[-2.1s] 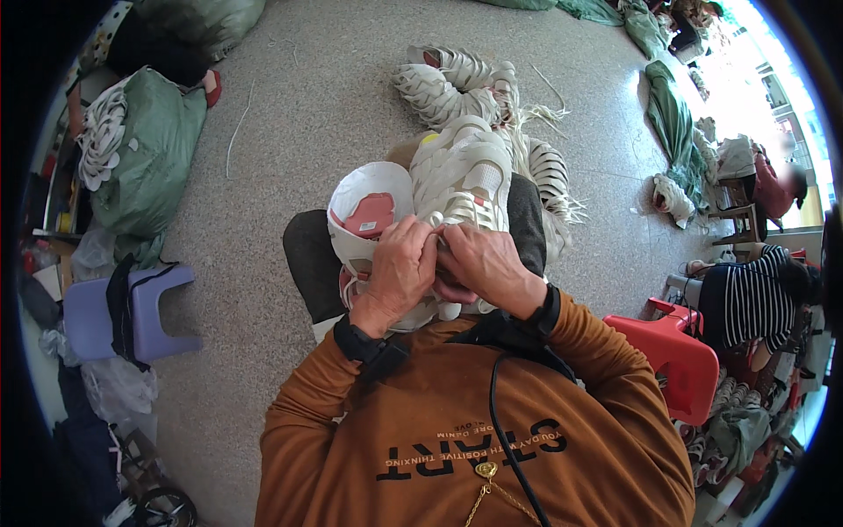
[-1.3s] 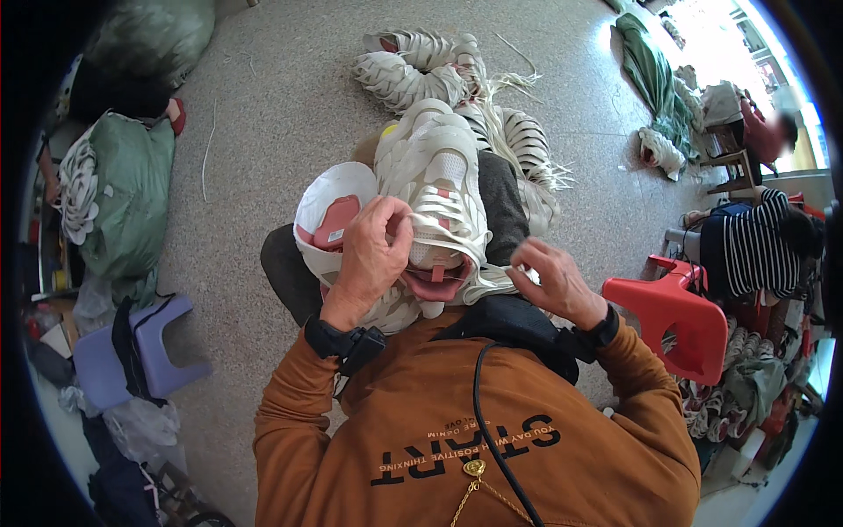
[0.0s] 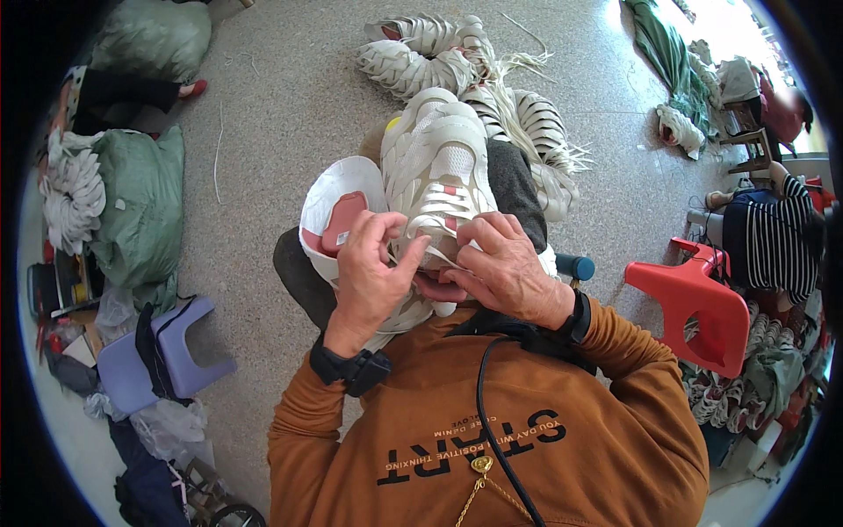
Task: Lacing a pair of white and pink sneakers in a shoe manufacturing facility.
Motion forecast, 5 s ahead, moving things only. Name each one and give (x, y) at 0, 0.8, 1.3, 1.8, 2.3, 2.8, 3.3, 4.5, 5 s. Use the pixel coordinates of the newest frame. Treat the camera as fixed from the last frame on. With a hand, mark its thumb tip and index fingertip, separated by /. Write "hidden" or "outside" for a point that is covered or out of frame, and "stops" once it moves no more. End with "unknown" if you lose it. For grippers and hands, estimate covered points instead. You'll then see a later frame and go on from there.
white shoelace: (439, 224) (438, 226) (445, 235) (437, 227) (470, 240) (454, 224) (428, 254) (443, 219) (447, 218)
left hand: (410, 232)/(403, 221) (406, 226)/(404, 224) (403, 231)/(405, 224) (419, 231)/(409, 217) (454, 265)/(455, 253) (457, 254)/(452, 253) (324, 326)/(322, 327) (460, 259)/(457, 248) (458, 252)/(461, 243)
right hand: (453, 276)/(468, 265) (463, 275)/(475, 269) (489, 285)/(494, 275) (460, 247)/(455, 226) (529, 270)/(521, 274) (479, 270)/(495, 256) (469, 255)/(481, 246) (477, 232)/(478, 238) (482, 243)/(475, 235)

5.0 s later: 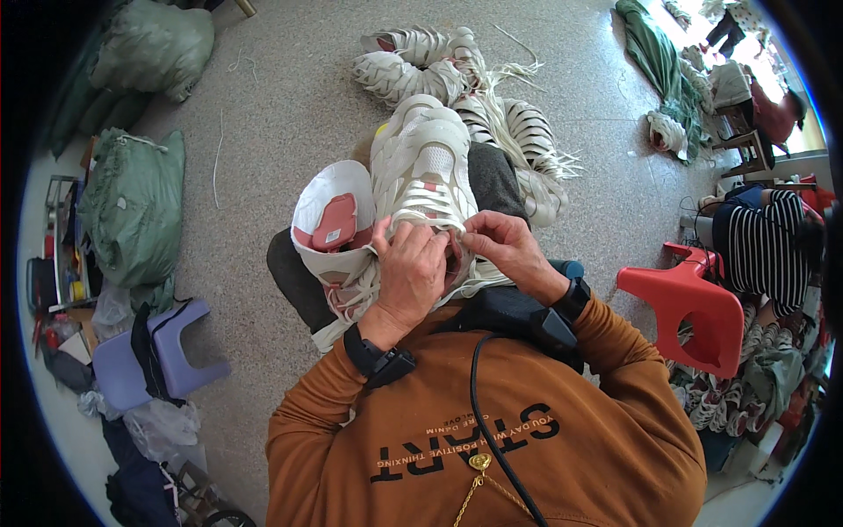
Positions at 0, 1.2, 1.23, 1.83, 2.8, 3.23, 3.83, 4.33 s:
white and pink sneaker upper: (429, 204) (425, 223) (425, 223) (425, 223) (428, 218) hidden hidden hidden
white shoelace: (432, 217) (401, 241) (400, 241) (417, 213) (415, 222) hidden hidden hidden
white and pink sneaker upper: hidden hidden hidden hidden hidden (391, 206) (427, 196) (393, 183)
left hand: (442, 249)/(446, 240) (285, 244)/(293, 220) (288, 241)/(295, 216) (407, 173)/(436, 124) (354, 248)/(347, 226) (368, 293)/(361, 291) (397, 243)/(385, 198) (352, 217)/(340, 189)
right hand: (466, 241)/(460, 234) (484, 277)/(486, 279) (488, 269)/(490, 268) (403, 193)/(424, 174) (482, 216)/(477, 203) (392, 130)/(375, 144) (455, 217)/(462, 193) (464, 191)/(461, 180)

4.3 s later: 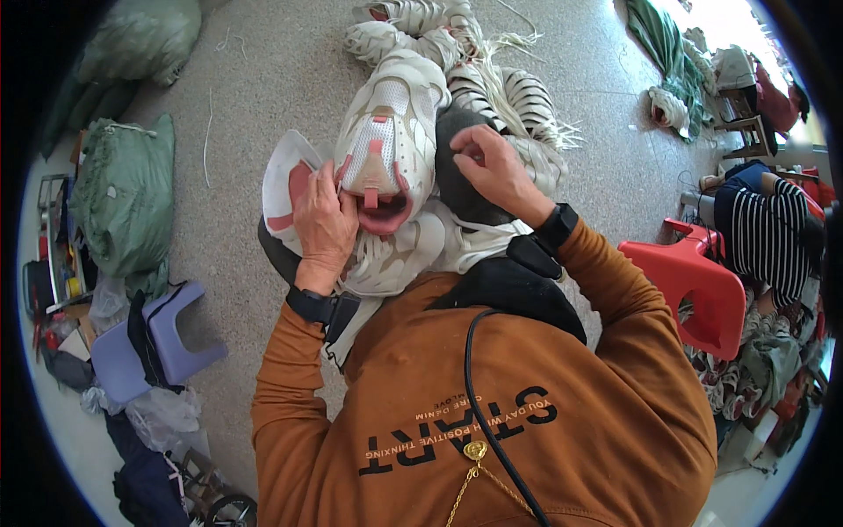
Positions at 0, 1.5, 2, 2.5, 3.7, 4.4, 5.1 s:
white and pink sneaker upper: (385, 152) (389, 192) (389, 192) (389, 192) (418, 145) (404, 150) (407, 155)
white shoelace: hidden (645, 83) (665, 195) (180, 70) (419, 163) (382, 160) (407, 171)
left hand: (343, 188)/(330, 159) (484, 14)/(477, 47) (488, 170)/(499, 185) unknown
right hand: (460, 159)/(457, 147) (766, 180)/(768, 236) (776, 166)/(774, 164) (756, 155)/(748, 169) (437, 166)/(435, 172) (427, 167)/(424, 157) (428, 175)/(449, 174)

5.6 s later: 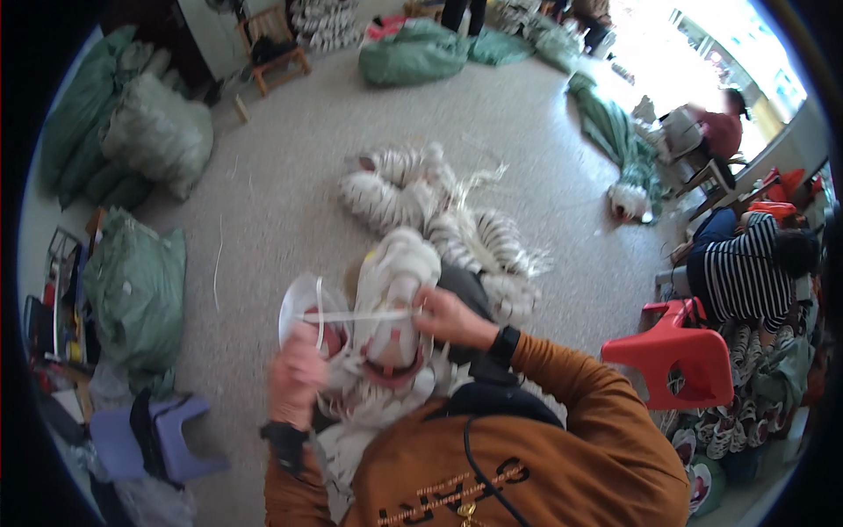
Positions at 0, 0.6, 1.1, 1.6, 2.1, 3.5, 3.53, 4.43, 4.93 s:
white shoelace: (369, 316) (413, 312) (408, 340) (455, 303) (441, 322) (417, 309) (417, 310) (410, 328) (407, 327)
left hand: (286, 327)/(292, 333) (423, 362)/(429, 347) (408, 302)/(424, 312) (400, 375)/(411, 384) (405, 333)/(405, 336) (402, 329)/(396, 324) (397, 314)/(390, 306) (382, 305)/(385, 288) (391, 330)/(402, 321)
right hand: (416, 320)/(418, 305) (473, 290)/(446, 289) (430, 365)/(421, 366) (540, 248)/(525, 260) (488, 319)/(485, 319) (424, 324)/(425, 319) (423, 325)/(424, 321) (411, 362)/(404, 360) (413, 358)/(408, 359)

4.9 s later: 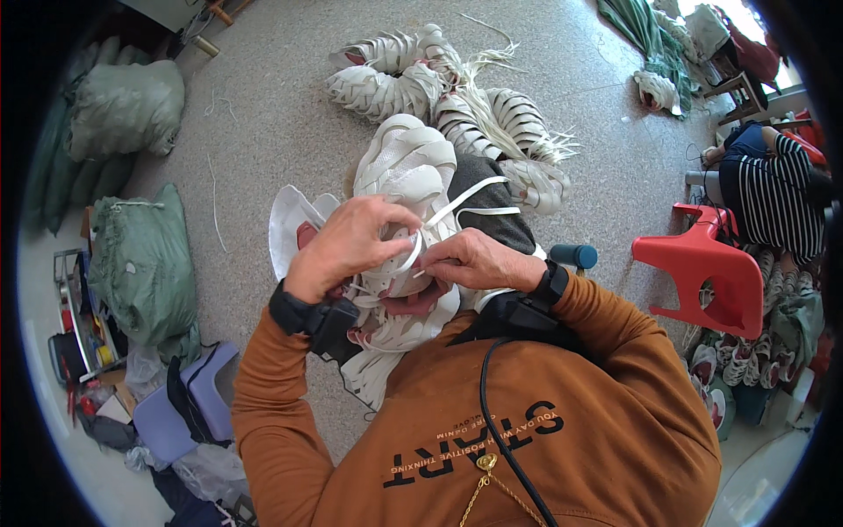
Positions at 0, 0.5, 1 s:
white shoelace: (424, 235) (420, 222) (416, 219)
left hand: (405, 241)/(417, 227) (401, 227)/(409, 207) (405, 223)/(407, 205)
right hand: (434, 271)/(429, 272) (431, 226)/(426, 231) (420, 220)/(419, 228)

